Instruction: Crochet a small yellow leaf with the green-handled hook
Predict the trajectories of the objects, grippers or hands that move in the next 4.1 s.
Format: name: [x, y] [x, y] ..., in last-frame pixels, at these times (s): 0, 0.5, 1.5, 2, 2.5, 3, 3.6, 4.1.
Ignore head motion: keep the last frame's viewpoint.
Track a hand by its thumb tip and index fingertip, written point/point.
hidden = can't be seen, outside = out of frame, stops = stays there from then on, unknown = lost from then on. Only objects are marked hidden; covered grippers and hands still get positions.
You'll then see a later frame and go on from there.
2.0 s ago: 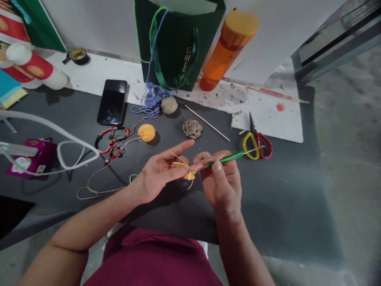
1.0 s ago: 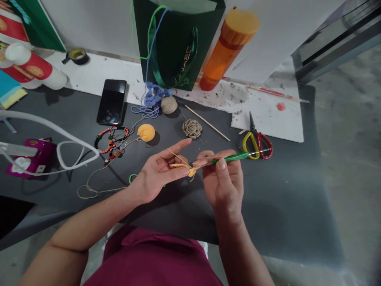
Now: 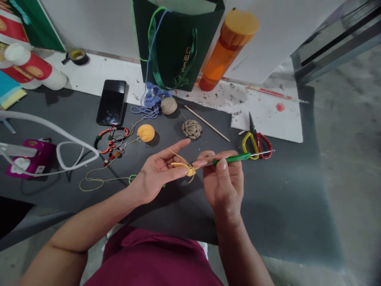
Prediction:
green-handled crochet hook: [232, 159] [231, 160] [232, 160] [230, 162] [225, 166] [237, 151] [224, 148] [226, 149]
small yellow crocheted leaf piece: [190, 171] [188, 170] [189, 171] [191, 172] [191, 170] [190, 162] stops
left hand: [192, 170]/[192, 143] [191, 167]/[191, 142] [190, 167]/[191, 143] [191, 170]/[190, 142] [190, 171]/[183, 133] [191, 162]/[182, 121] [186, 154]/[182, 132] [191, 161]/[184, 135]
right hand: [221, 158]/[216, 161] [218, 159]/[214, 162] [220, 158]/[215, 161] [215, 161]/[212, 162] [204, 166]/[208, 165] [213, 153]/[214, 152] [210, 151]/[208, 151] [213, 151]/[210, 152]

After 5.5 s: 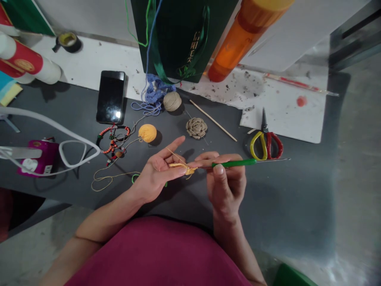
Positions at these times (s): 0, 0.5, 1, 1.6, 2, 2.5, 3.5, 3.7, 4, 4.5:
green-handled crochet hook: [234, 164] [235, 166] [235, 166] [235, 177] [233, 176] [231, 174] [232, 167] [231, 166] [232, 169] [232, 174]
right hand: [217, 165]/[214, 165] [217, 167]/[216, 167] [215, 167]/[214, 166] [209, 170]/[210, 167] [209, 170]/[208, 167] [204, 170]/[207, 166] [212, 166]/[210, 166] [211, 166]/[209, 166] [209, 168]/[208, 165] [207, 168]/[207, 165]

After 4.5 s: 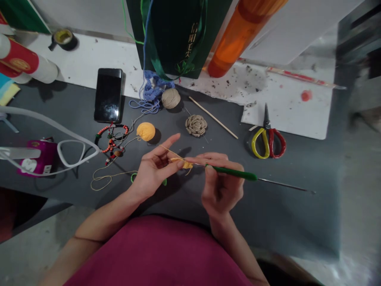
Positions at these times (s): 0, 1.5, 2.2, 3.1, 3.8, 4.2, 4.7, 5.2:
green-handled crochet hook: [232, 172] [235, 169] [234, 168] [235, 173] [235, 172] [235, 171] [233, 171] [232, 163]

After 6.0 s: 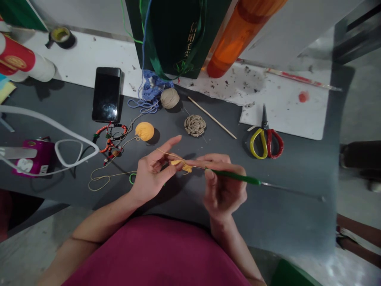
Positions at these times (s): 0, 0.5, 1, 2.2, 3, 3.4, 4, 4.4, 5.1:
green-handled crochet hook: [233, 176] [231, 183] [236, 174] [229, 183] [227, 176] [226, 178] [227, 177] stops

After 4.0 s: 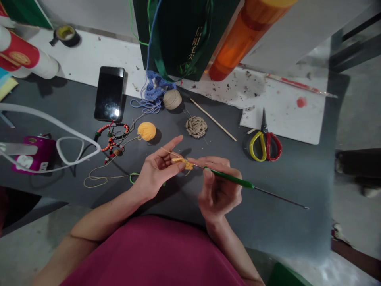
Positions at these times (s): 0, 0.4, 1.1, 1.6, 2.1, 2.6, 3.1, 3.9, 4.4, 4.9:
green-handled crochet hook: [229, 177] [230, 179] [231, 178] [221, 187] [206, 194] [203, 193] [208, 194] [210, 187] [233, 176] [227, 166]
small yellow crocheted leaf piece: [186, 164] [184, 164] [184, 165] [183, 164] [179, 160] [179, 161] [177, 162] [187, 169] [186, 168] [189, 171]
left hand: [188, 164]/[185, 138] [187, 163]/[184, 138] [186, 162]/[184, 138] [187, 165]/[186, 136] [181, 160]/[181, 136] [180, 158]/[180, 136] [183, 162]/[181, 133] [189, 168]/[185, 136] [187, 166]/[185, 137] [188, 170]/[189, 140]
right hand: [205, 170]/[205, 165] [206, 171]/[205, 165] [209, 170]/[208, 165] [195, 169]/[195, 167] [190, 174]/[182, 175] [190, 175]/[181, 176] [190, 173]/[184, 175] [191, 173]/[189, 173] [214, 172]/[211, 167] [213, 166]/[207, 164]

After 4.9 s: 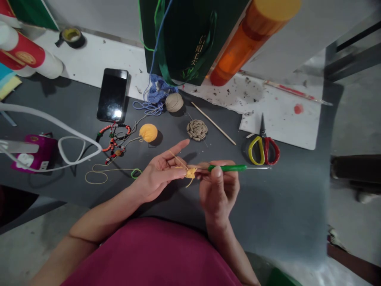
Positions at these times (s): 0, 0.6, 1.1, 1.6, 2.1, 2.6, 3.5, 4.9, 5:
green-handled crochet hook: [228, 168] [213, 184] [233, 175] [230, 168] [225, 167] [218, 176] [234, 175] [220, 179] [225, 179]
right hand: [214, 168]/[208, 166] [195, 172]/[193, 171] [216, 171]/[213, 168] [220, 166]/[213, 166] [218, 166]/[211, 165] [199, 173]/[198, 171] [219, 172]/[214, 170] [204, 174]/[202, 173] [209, 174]/[207, 172]

